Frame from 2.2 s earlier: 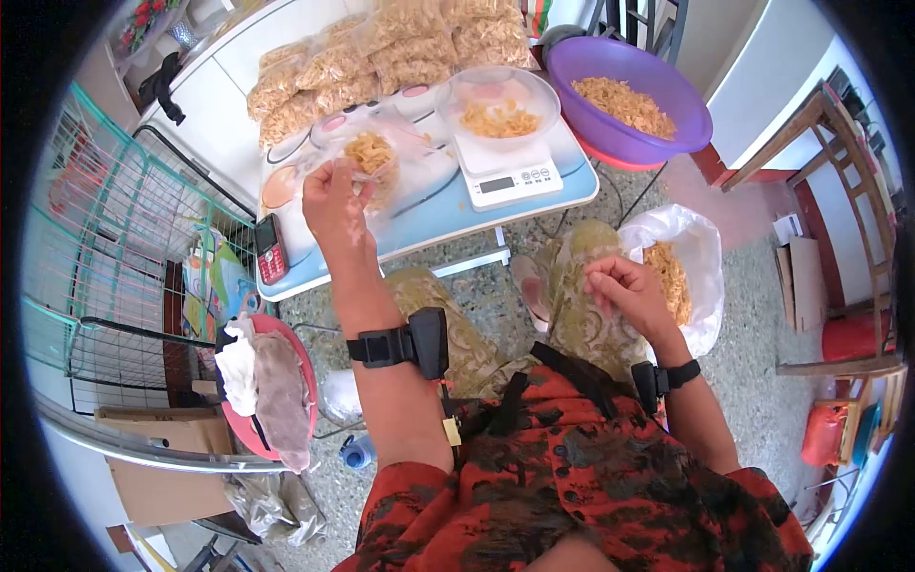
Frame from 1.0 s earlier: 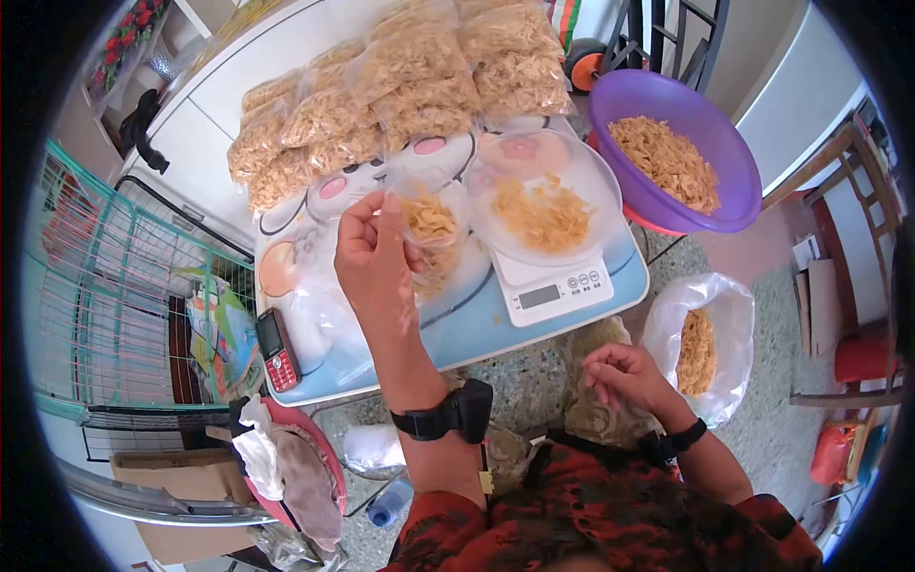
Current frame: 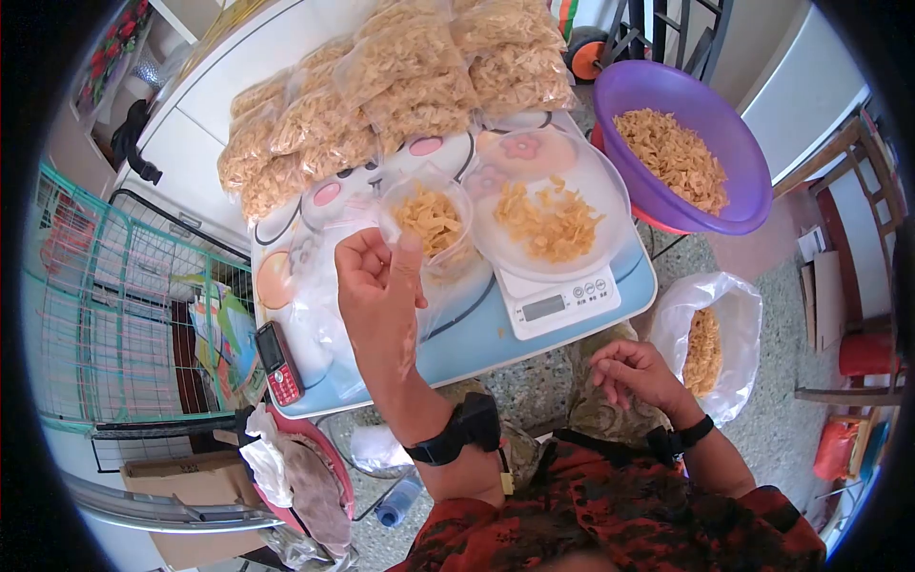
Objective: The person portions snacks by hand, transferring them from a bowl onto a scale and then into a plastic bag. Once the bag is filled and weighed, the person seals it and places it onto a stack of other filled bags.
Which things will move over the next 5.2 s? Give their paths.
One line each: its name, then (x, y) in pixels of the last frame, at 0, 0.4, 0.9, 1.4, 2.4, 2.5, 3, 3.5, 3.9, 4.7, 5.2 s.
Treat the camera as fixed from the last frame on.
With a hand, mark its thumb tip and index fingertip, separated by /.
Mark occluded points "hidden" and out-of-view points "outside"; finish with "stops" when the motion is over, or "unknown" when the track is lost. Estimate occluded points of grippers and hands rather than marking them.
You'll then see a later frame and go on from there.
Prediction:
clear zip bag of snacks: (432, 229) (425, 233) (430, 254) (435, 233) (438, 232) (435, 232) (434, 232) (432, 233) (434, 231) (430, 235) (410, 245)
handful of yellow snack pieces: hidden hidden hidden hidden hidden hidden (543, 206) (551, 186) (546, 170) (460, 160) (394, 222)
left hand: (404, 231)/(388, 236) (402, 238)/(381, 230) (385, 247)/(388, 247) (392, 237)/(404, 241) (394, 235)/(402, 240) (392, 234)/(400, 239) (390, 234)/(398, 239) (392, 235)/(398, 241) (396, 234)/(402, 239) (387, 230)/(401, 239) (366, 234)/(384, 241)
right hand: (605, 364)/(595, 365) (604, 361)/(594, 364) (599, 375)/(591, 376) (629, 265)/(629, 247) (561, 213)/(547, 175) (564, 218)/(546, 176) (558, 215)/(551, 195) (550, 202)/(541, 185) (561, 154)/(542, 147) (476, 150)/(465, 136) (411, 221)/(400, 203)

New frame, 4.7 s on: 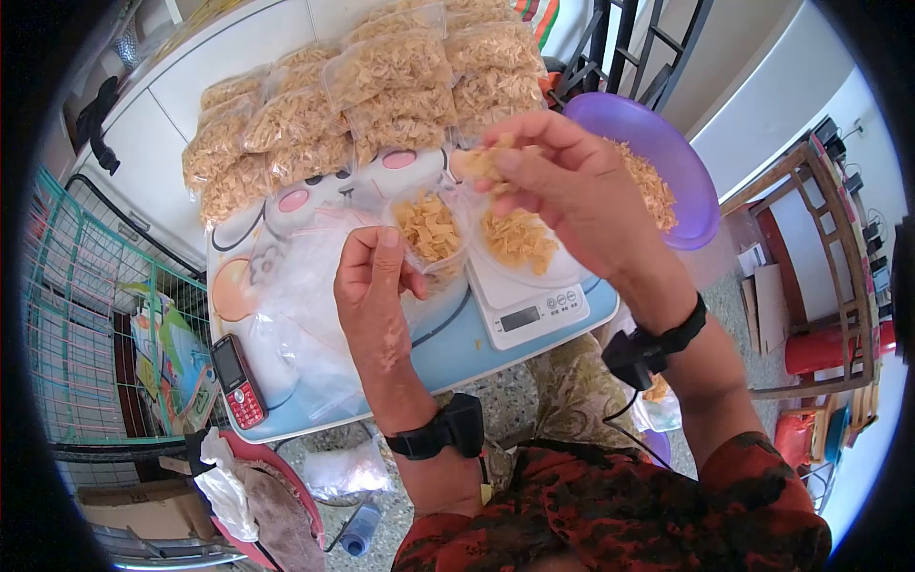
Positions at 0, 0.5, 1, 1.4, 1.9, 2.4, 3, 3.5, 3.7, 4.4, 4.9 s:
clear zip bag of snacks: (430, 239) (407, 248) (394, 253) (399, 263) (400, 270) (377, 248) (371, 265) (369, 271) (373, 277) (395, 255) (406, 249)
handful of yellow snack pieces: (486, 163) (401, 221) hidden hidden hidden hidden hidden hidden hidden hidden hidden
left hand: (387, 231)/(397, 242) (362, 234)/(378, 244) (347, 238)/(362, 253) (355, 239)/(368, 256) (347, 240)/(363, 254) (358, 257)/(343, 277) (326, 253)/(326, 247) (322, 255)/(328, 261) (333, 251)/(341, 258) (331, 243)/(344, 244) (348, 232)/(357, 234)
right hand: (506, 155)/(491, 142) (419, 221)/(410, 202) (411, 229)/(388, 211) (429, 262)/(402, 256) (385, 229)/(375, 221) (370, 186)/(372, 185) (379, 221)/(408, 231) (412, 265)/(394, 238) (426, 303)/(386, 276) (559, 228)/(539, 192) (512, 246)/(495, 216)

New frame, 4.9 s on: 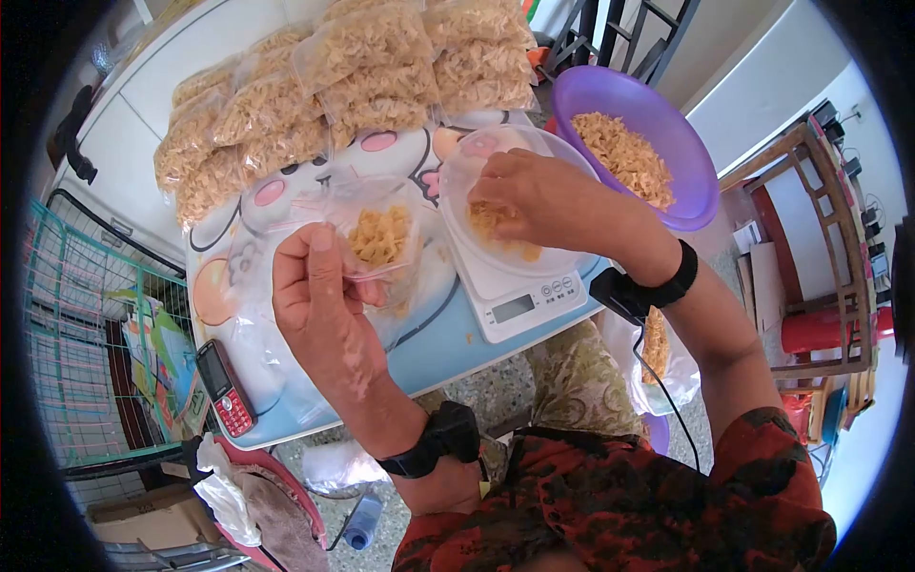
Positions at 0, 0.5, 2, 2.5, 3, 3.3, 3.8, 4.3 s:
clear zip bag of snacks: (382, 245) (372, 251) (373, 283) (371, 259) (376, 253) stops
handful of yellow snack pieces: (489, 216) (502, 179) (358, 245) hidden hidden hidden hidden hidden
handful of yellow snack pieces: hidden hidden hidden (500, 224) (500, 224) (500, 224) (486, 220) (517, 194)
left hand: (315, 231)/(327, 232) (300, 244)/(315, 240) (326, 246)/(338, 247) (311, 246)/(321, 248) (315, 239)/(325, 244) (316, 241)/(326, 245) (323, 238)/(332, 240) (316, 242)/(325, 243)
right hand: (502, 232)/(483, 200) (511, 195)/(511, 183) (398, 267)/(381, 263) (539, 235)/(514, 181) (539, 205)/(523, 161) (520, 218)/(512, 174) (506, 232)/(495, 205) (516, 182)/(517, 181)

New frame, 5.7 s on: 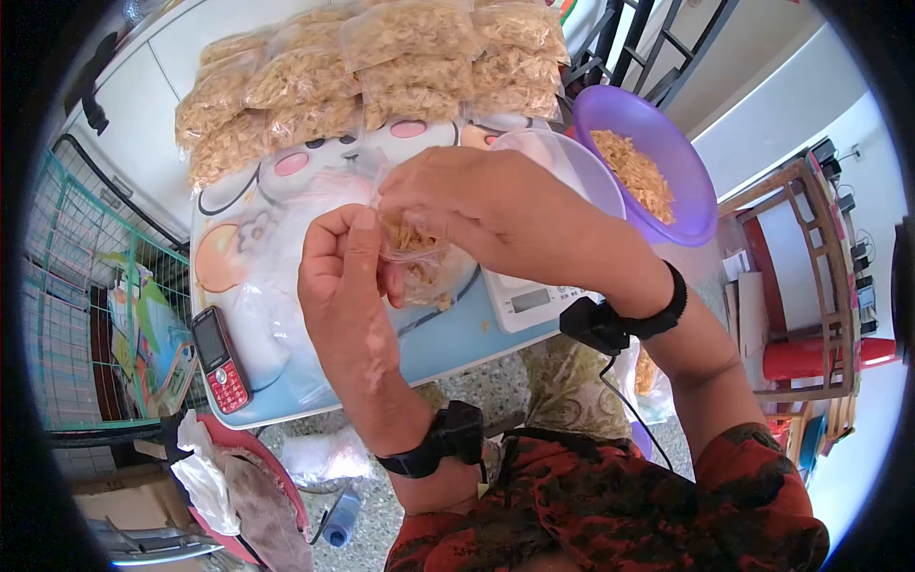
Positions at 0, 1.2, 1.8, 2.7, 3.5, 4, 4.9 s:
clear zip bag of snacks: (416, 255) (407, 239) (402, 241) (419, 233) stops
left hand: (361, 209)/(370, 216) (362, 209)/(367, 213) (332, 217)/(337, 221) (351, 205)/(360, 212) stops
right hand: (428, 222)/(416, 211) (478, 264)/(432, 246) (569, 197)/(560, 175) (565, 218)/(554, 210) (546, 187)/(537, 178) (553, 218)/(538, 207) (527, 221)/(525, 187)

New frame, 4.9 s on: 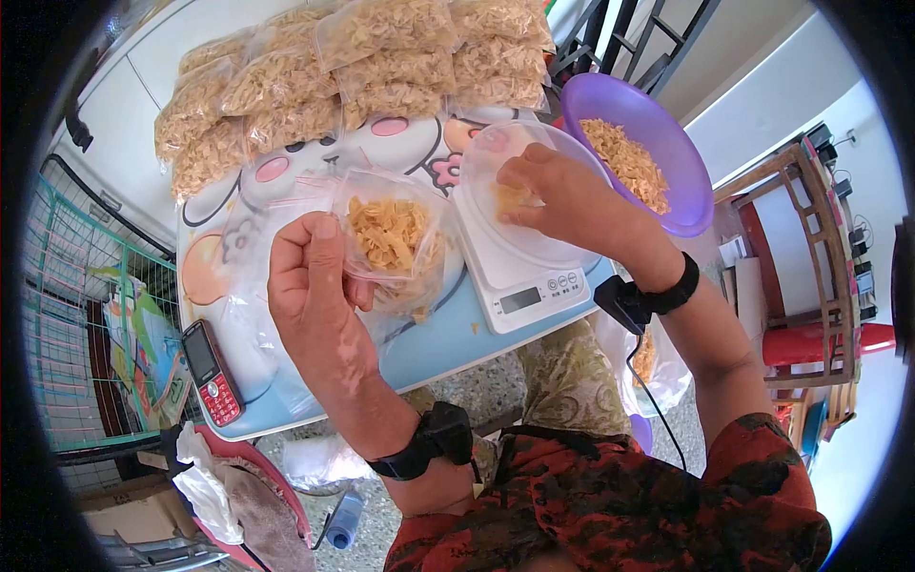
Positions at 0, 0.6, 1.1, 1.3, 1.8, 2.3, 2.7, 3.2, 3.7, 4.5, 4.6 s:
clear zip bag of snacks: (395, 242) (394, 241) (393, 240) (397, 239) (403, 245) (408, 247) (388, 249) (387, 256) (394, 249) (380, 259) (378, 260)
handful of yellow snack pieces: (513, 197) (510, 197) (503, 194) (503, 195) (534, 182) (473, 171) hidden hidden hidden hidden hidden
right hand: (513, 218)/(511, 182) (530, 197)/(526, 170) (503, 197)/(507, 184) (509, 198)/(516, 197) (528, 196)/(529, 194) (490, 164)/(472, 160) (441, 155)/(439, 152) (526, 216)/(532, 211) (503, 202)/(506, 187) (464, 167)/(458, 161) (413, 212)/(396, 195)

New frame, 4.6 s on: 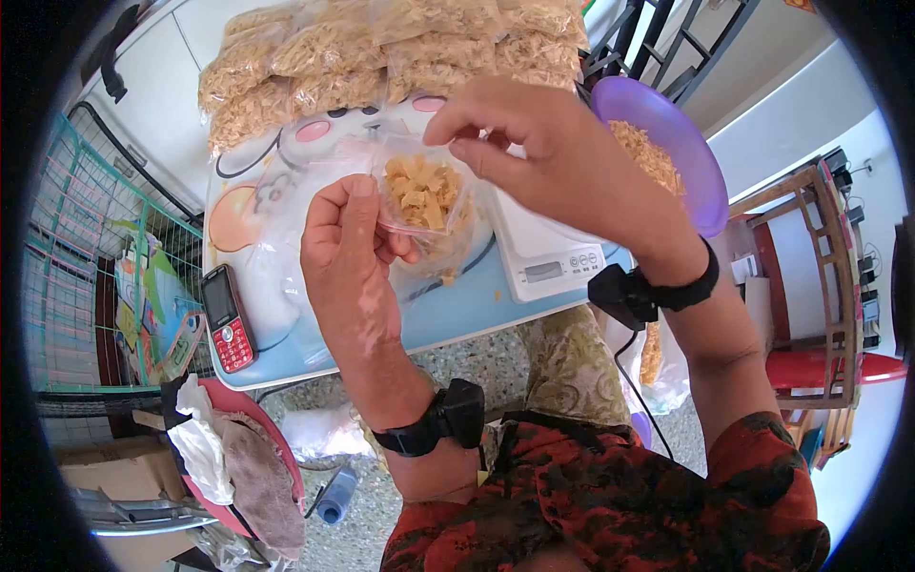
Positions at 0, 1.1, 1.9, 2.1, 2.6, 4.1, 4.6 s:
clear zip bag of snacks: (427, 202) (313, 211) (322, 211) (322, 209) (345, 209) (325, 222) (317, 225)
left hand: (363, 179)/(371, 185) (248, 218)/(267, 219) (251, 223)/(267, 233) (252, 224)/(268, 233) (271, 221)/(287, 215) (281, 219)/(296, 219) (281, 217)/(296, 219)
right hand: (471, 154)/(456, 140) (512, 339)/(500, 302) (504, 349)/(484, 321) (504, 353)/(484, 323) (500, 353)/(481, 332) (372, 250)/(343, 200) (358, 254)/(330, 204)

